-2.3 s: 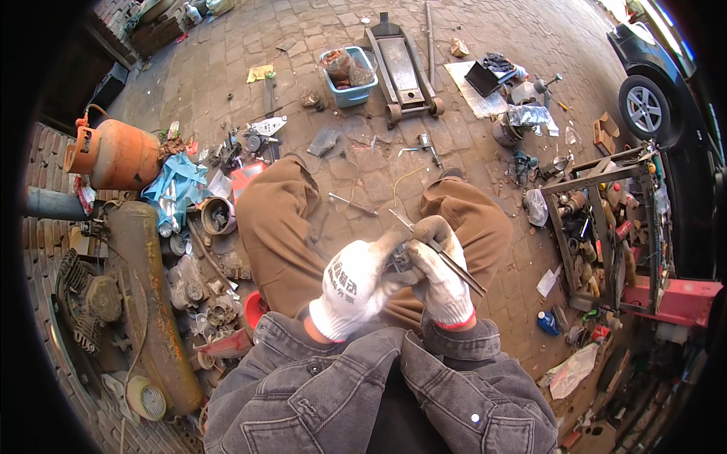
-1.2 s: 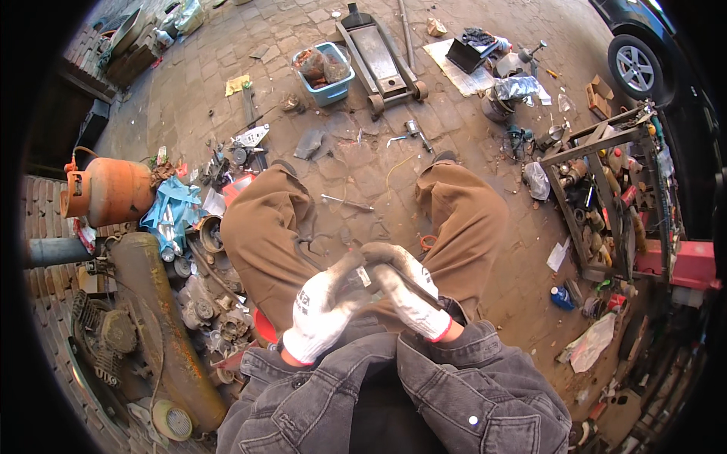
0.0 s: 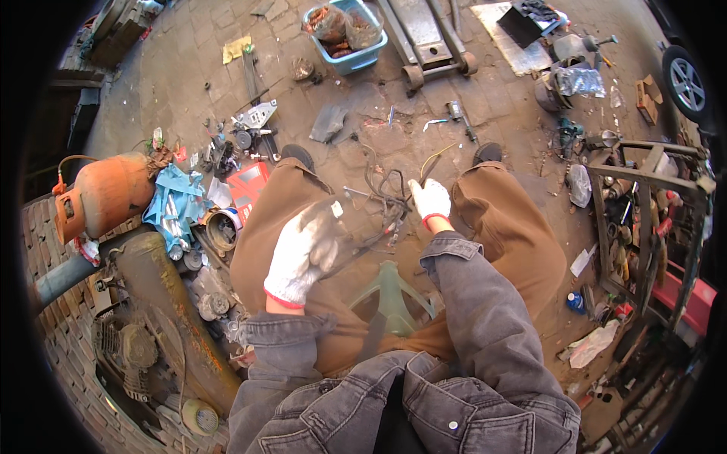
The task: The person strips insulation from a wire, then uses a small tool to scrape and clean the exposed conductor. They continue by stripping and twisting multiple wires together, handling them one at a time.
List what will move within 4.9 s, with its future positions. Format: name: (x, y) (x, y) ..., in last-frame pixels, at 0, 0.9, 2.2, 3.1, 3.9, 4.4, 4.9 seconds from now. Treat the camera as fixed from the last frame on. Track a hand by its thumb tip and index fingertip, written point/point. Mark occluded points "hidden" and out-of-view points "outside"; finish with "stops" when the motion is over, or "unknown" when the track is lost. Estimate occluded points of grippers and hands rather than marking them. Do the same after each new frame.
small black electrical part with metal terminal: (334, 213) (268, 208) (403, 363) (357, 340) (330, 342) (350, 349) (361, 423)
long screwdriver with brown handle: (370, 196) (370, 196) (422, 410) outside outside outside outside
left hand: (320, 211)/(335, 201) (253, 218)/(264, 203) (375, 351)/(421, 359) (332, 345)/(369, 328) (306, 347)/(346, 331) (329, 358)/(356, 336) (308, 433)/(395, 399)
right hand: (410, 181)/(426, 189) (388, 221)/(391, 212) (431, 368)/(443, 334) (445, 406)/(439, 389) (416, 407)/(415, 397) (451, 413)/(441, 391) (464, 433)/(458, 404)

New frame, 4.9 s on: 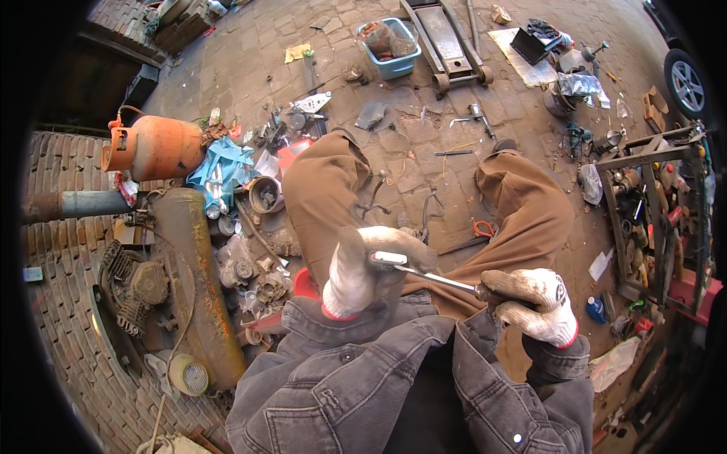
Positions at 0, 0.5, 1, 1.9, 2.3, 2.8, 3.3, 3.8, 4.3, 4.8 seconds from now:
small black electrical part with metal terminal: (386, 260) (394, 260) (376, 231) (367, 239) (389, 257) (405, 281) (423, 243) (416, 236) (394, 212) (401, 222)
long screwdriver with brown handle: (470, 288) (472, 287) (438, 279) (407, 232) (414, 226) (440, 254) (433, 213) (449, 215) (443, 263) (456, 263)
left hand: (332, 231)/(422, 259) (361, 237)/(414, 250) (330, 218)/(368, 214) (359, 207)/(362, 229) (352, 218)/(387, 224) (415, 286)/(413, 247) (407, 220)/(413, 215) (399, 205)/(428, 217) (369, 189)/(405, 206) (379, 195)/(421, 219)
right hand: (497, 323)/(487, 280) (500, 315)/(491, 279) (457, 312)/(453, 278) (418, 286)/(416, 233) (412, 287)/(419, 232) (404, 295)/(414, 263) (423, 255)/(431, 228) (451, 256)/(452, 219) (463, 290)/(454, 255) (471, 295)/(469, 258)

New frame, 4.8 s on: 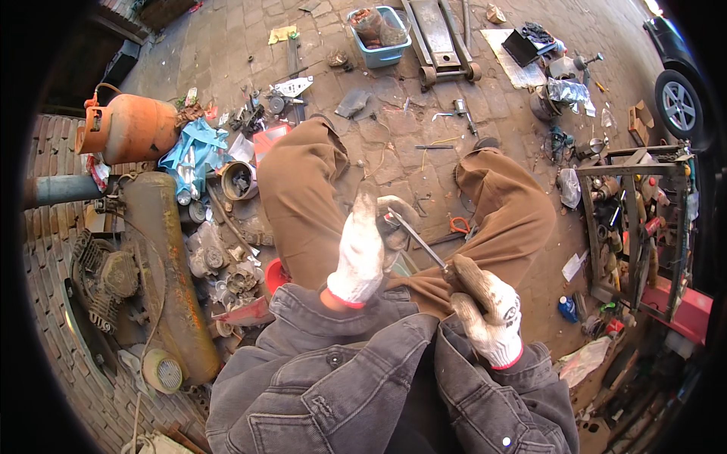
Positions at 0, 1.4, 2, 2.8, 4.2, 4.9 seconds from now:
small black electrical part with metal terminal: (386, 220) (394, 226) (387, 231) (388, 245) (402, 260) (387, 246)
long screwdriver with brown handle: (442, 266) (467, 267) (459, 267) (457, 273) (462, 257) (444, 284)
left hand: (365, 191)/(407, 217) (387, 215)/(393, 212) (380, 245)/(380, 214) (386, 242)/(386, 230) (386, 236)/(423, 259) (376, 224)/(389, 222)
right hand: (456, 298)/(455, 261) (494, 303)/(481, 282) (485, 295)/(478, 268) (487, 298)/(478, 269) (477, 286)/(473, 263) (448, 308)/(443, 271)

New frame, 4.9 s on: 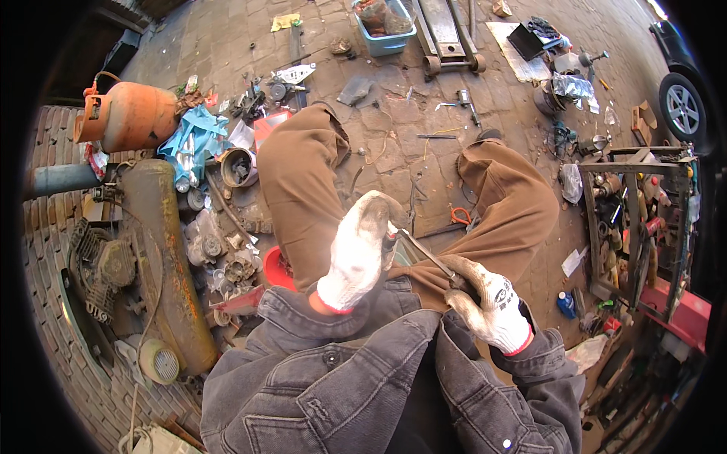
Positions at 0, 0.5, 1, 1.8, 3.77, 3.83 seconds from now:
small black electrical part with metal terminal: (391, 233) (392, 238) (383, 245) hidden (391, 275) (391, 275)
long screwdriver with brown handle: (448, 272) (446, 277) (436, 283) (413, 304) (428, 310) (428, 310)
left hand: (379, 209)/(392, 208) (380, 213)/(394, 221) (384, 200)/(386, 245) (422, 268)/(418, 285) (399, 256)/(392, 265) (398, 255)/(391, 266)
right hand: (452, 298)/(447, 259) (451, 299)/(445, 264) (437, 308)/(432, 270) (424, 343)/(416, 321) (438, 337)/(430, 305) (437, 338)/(429, 305)

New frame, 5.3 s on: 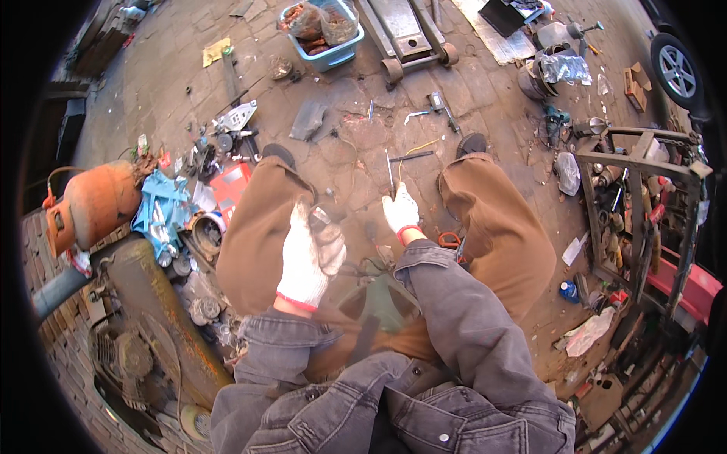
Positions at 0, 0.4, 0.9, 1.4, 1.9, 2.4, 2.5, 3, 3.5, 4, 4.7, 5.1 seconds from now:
small black electrical part with metal terminal: (319, 218) (322, 228) (322, 223) (375, 324) (394, 375) (382, 364) (382, 355) (386, 369) (390, 373) (401, 373) (401, 365) (406, 383)
thin flat dark metal blade: (412, 155) (412, 155) (420, 152) (397, 330) (417, 393) (436, 364) (431, 358) (431, 364) (418, 388) (414, 397) (410, 399) (421, 371)
long screwdriver with brown handle: (393, 190) (374, 174) stops
left hand: (299, 198)/(318, 222) (299, 208)/(337, 229) (299, 201)/(337, 228) (345, 289)/(392, 311) (384, 361)/(406, 359) (366, 343)/(398, 356) (370, 340)/(394, 350) (372, 346)/(396, 374) (373, 353)/(402, 365) (398, 368)/(408, 354) (391, 364)/(404, 339) (407, 382)/(423, 361)
right hand: (383, 198)/(396, 182) (407, 169)/(410, 159) (417, 157)/(430, 153) (423, 329)/(408, 303) (441, 384)/(434, 370) (451, 376)/(437, 350) (448, 372)/(435, 345) (442, 375)/(438, 347) (442, 385)/(424, 366) (442, 387)/(429, 372) (430, 388)/(418, 373) (436, 365)/(427, 349)

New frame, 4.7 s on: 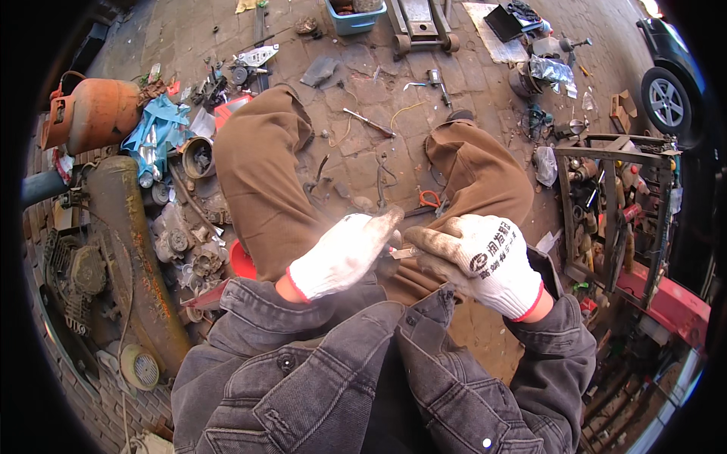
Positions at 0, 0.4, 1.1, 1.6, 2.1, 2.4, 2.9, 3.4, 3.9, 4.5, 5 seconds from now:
small black electrical part with metal terminal: (390, 250) (397, 261) (397, 252) (398, 252) (392, 245) (390, 244) (392, 246) (398, 235) (398, 250) (397, 252) (402, 261)
thin flat dark metal blade: (409, 253) (419, 230) (421, 255) (422, 254) (413, 244) (411, 243) (420, 243) (421, 228) (428, 241) (420, 240) (442, 238)
left hand: (379, 250)/(398, 214) (399, 259)/(419, 231) (398, 220)/(402, 232) (390, 253)/(409, 214) (389, 242)/(401, 210) (387, 241)/(398, 218) (391, 213)/(407, 242) (407, 270)/(400, 195) (420, 301)/(412, 210) (408, 287)/(409, 234) (411, 292)/(411, 236)
right hand: (427, 262)/(416, 229) (430, 244)/(423, 215) (444, 266)/(434, 235) (441, 265)/(434, 236) (439, 256)/(427, 226) (427, 258)/(418, 234) (435, 257)/(421, 236) (406, 248)/(400, 236) (400, 271)/(403, 257) (401, 265)/(402, 261) (411, 267)/(407, 265)

